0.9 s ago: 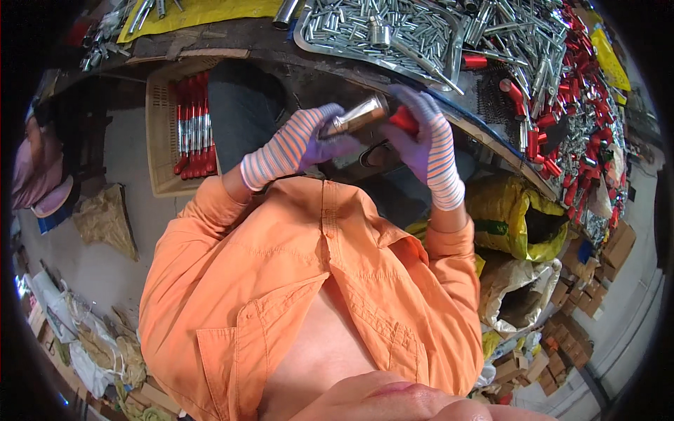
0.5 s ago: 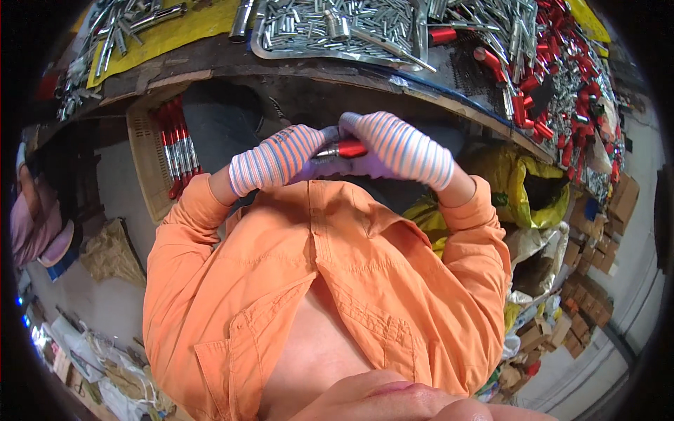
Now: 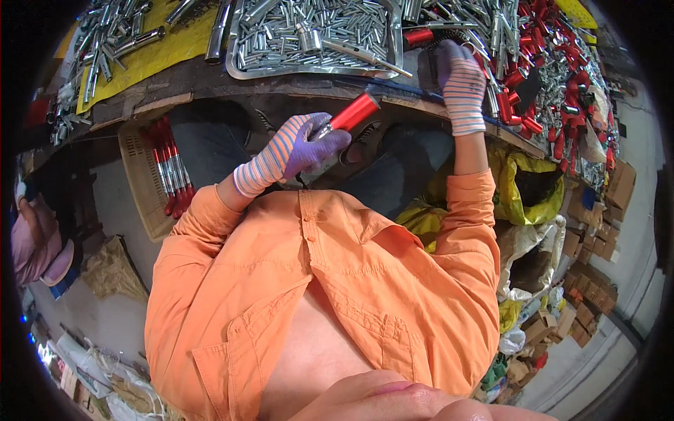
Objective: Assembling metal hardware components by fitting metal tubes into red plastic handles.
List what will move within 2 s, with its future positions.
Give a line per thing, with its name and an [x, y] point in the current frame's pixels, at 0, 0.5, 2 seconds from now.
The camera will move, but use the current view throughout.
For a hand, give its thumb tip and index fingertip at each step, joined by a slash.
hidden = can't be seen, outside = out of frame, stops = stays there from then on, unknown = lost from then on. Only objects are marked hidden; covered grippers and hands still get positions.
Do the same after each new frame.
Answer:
shiny metal tube: [323, 131] [320, 124] [361, 176]
red cylindrical sleeve: [355, 112] [348, 109] [379, 160]
left hand: [347, 137]/[335, 144] [349, 136]/[331, 123] [379, 188]/[388, 173]
right hand: [444, 57]/[443, 37] [381, 92]/[375, 90] [478, 246]/[471, 233]

